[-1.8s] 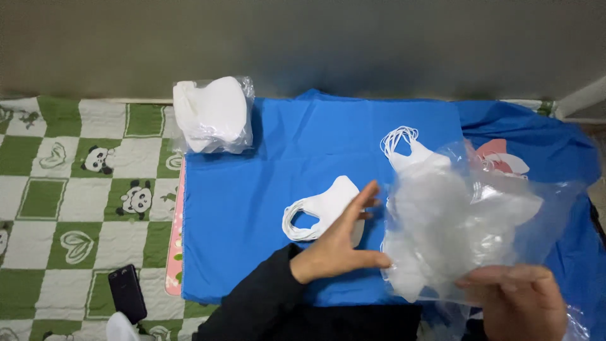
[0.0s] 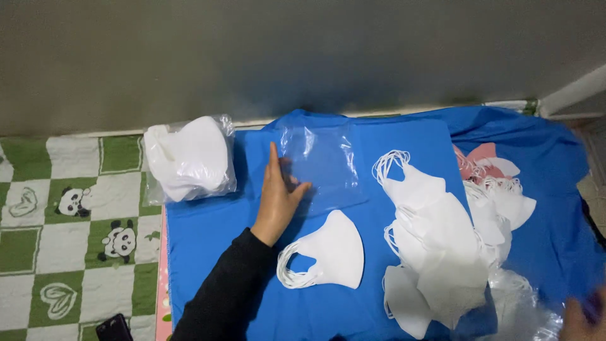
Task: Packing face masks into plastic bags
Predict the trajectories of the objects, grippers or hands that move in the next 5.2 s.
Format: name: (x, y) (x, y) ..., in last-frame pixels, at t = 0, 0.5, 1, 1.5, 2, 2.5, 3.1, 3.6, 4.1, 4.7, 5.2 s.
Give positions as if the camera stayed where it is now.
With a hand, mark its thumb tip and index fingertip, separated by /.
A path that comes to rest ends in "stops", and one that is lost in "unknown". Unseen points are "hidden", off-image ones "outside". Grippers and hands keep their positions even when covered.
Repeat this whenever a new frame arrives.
clear plastic bag: (320, 169) (321, 164) (322, 164) (323, 165) (322, 165) (321, 164) (325, 162) (326, 163) (325, 160) (327, 158) (324, 155)
stack of white face masks: (329, 254) (329, 254) (329, 254) (329, 238) (330, 237) (329, 218) (334, 215) (339, 206) (337, 206) (339, 185) (337, 175)
left hand: (308, 185)/(272, 145) (320, 203)/(319, 175) (314, 196)/(318, 177) (314, 197)/(320, 180) (317, 194)/(321, 182) (321, 199)/(324, 183) (319, 189)/(322, 180) (316, 200)/(326, 188) (312, 199)/(323, 187) (304, 193)/(307, 181) (305, 186)/(310, 181)

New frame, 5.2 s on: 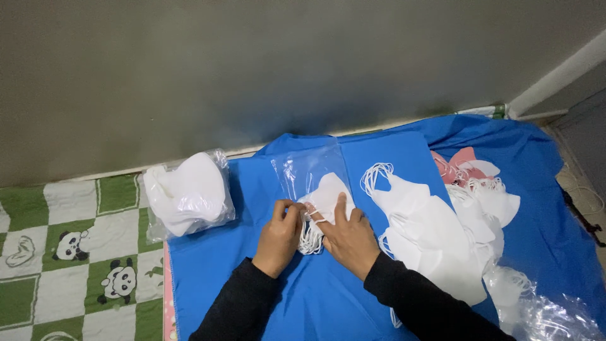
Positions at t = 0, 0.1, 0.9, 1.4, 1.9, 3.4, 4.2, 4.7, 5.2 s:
clear plastic bag: (312, 183) (310, 182) (313, 182) (315, 183) (314, 183) (327, 185) stops
stack of white face masks: (326, 205) (325, 201) (326, 198) (326, 197) (325, 196) (329, 184) stops
left hand: (298, 215)/(302, 210) (298, 215)/(303, 209) (321, 239)/(312, 214) (325, 228)/(319, 200) (321, 216)/(321, 197) (311, 217)/(306, 204) (347, 212)/(341, 183) (317, 216)/(325, 195) (306, 220)/(307, 210)
right hand: (328, 227)/(310, 201) (326, 225)/(310, 200) (331, 222)/(323, 197) (335, 221)/(335, 201) (341, 247)/(336, 234) (326, 254)/(315, 232) (325, 258)/(315, 239) (328, 258)/(315, 240) (333, 240)/(328, 222)

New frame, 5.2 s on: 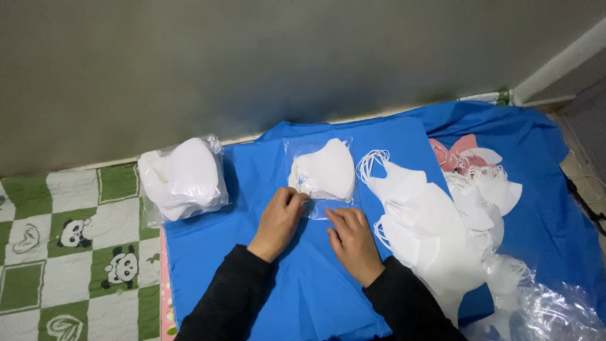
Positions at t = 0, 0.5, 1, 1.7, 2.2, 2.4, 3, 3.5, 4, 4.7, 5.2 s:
clear plastic bag: (322, 176) (322, 177) (318, 180) (309, 190) (307, 188) (310, 190) (309, 195) (221, 254) (202, 251) stops
stack of white face masks: (324, 171) (324, 173) (321, 175) (312, 188) (310, 188) (313, 190) (311, 196) (223, 255) (203, 251) stops
left hand: (303, 208)/(304, 199) (312, 221)/(314, 207) (307, 223)/(303, 221) (292, 226)/(291, 226) (290, 208)/(284, 209) (293, 209)/(277, 199) (291, 217)/(279, 207) (196, 269)/(190, 250) (175, 266)/(144, 251) (333, 244)/(333, 225) (332, 240)/(332, 224)
right hand: (330, 229)/(325, 210) (328, 226)/(323, 217) (337, 231)/(331, 216) (342, 223)/(338, 219) (338, 205)/(341, 210) (338, 206)/(343, 199) (340, 216)/(345, 217) (291, 265)/(293, 269) (391, 270)/(387, 264) (447, 217)/(466, 193) (455, 208)/(459, 201)

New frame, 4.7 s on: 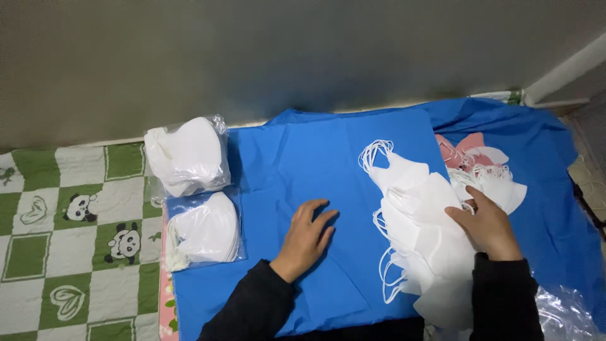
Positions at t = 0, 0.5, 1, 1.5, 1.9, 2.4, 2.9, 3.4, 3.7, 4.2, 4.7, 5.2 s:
white face mask: (434, 201) (438, 201) (391, 204) (332, 216) (320, 195) (324, 193) stops
white face mask: hidden hidden hidden hidden hidden hidden (444, 247) (444, 247) (444, 247) (423, 212) (375, 238) (334, 233)
left hand: (334, 230)/(336, 211) (333, 227)/(335, 211) (311, 202)/(319, 179) (314, 215)/(314, 193) (289, 196)/(288, 184) (295, 197)/(288, 185) (294, 199)/(288, 186) (294, 200)/(289, 187) (295, 200)/(290, 186) (306, 202)/(296, 182) (319, 228)/(318, 186) (326, 227)/(321, 223)
right hand: (450, 212)/(471, 190) (459, 202)/(463, 196) (403, 213)/(393, 209) (369, 216)/(359, 211) (351, 198)/(345, 183) (384, 209)/(382, 189) (456, 235)/(488, 217) (457, 241)/(475, 225) (445, 232)/(457, 203) (452, 220)/(446, 200) (395, 233)/(389, 197) (355, 236)/(362, 197)

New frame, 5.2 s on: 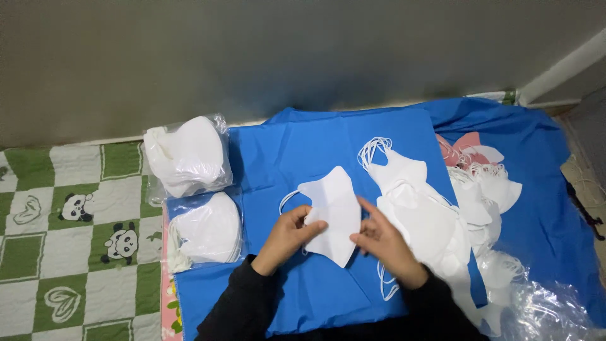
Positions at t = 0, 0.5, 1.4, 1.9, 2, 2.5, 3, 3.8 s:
white face mask: (334, 232) (335, 201) (326, 197) (329, 195) (329, 195) (329, 195) (329, 195) hidden
white face mask: hidden hidden (428, 229) (428, 229) (428, 229) (426, 217) (374, 239) (328, 199)
left hand: (326, 227)/(321, 223) (291, 201)/(290, 190) (293, 203)/(291, 190) (294, 201)/(287, 187) (294, 201)/(287, 186) (295, 202)/(289, 186) (312, 250)/(319, 188) (287, 200)/(292, 189)
right hand: (355, 235)/(362, 197) (358, 211)/(361, 186) (353, 210)/(350, 189) (420, 263)/(436, 223) (418, 263)/(433, 222) (447, 251)/(440, 230) (405, 233)/(404, 226) (352, 197)/(351, 176)

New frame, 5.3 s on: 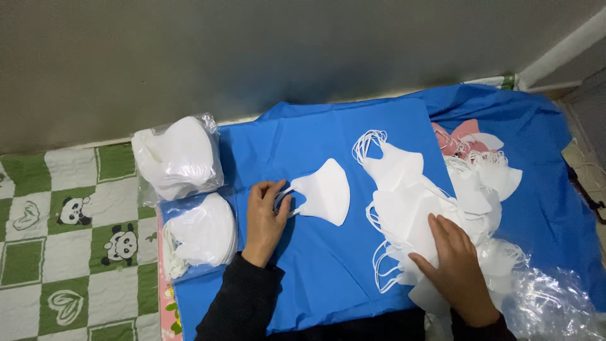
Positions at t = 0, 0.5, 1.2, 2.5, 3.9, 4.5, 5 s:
white face mask: (426, 237) (418, 243) (339, 233) (321, 192) (322, 190) hidden hidden
white face mask: hidden hidden hidden (409, 215) (388, 213) (330, 197) (322, 193)
left hand: (290, 199)/(284, 183) (307, 211)/(302, 188) (321, 229)/(322, 230) (283, 196)/(283, 186) (298, 234)/(293, 176) (285, 200)/(288, 189) (286, 199)/(286, 187)
right hand: (412, 257)/(431, 218) (435, 244)/(452, 209) (360, 240)/(369, 195) (345, 205)/(344, 183) (419, 233)/(418, 222) (359, 202)/(356, 179) (350, 200)/(342, 179)

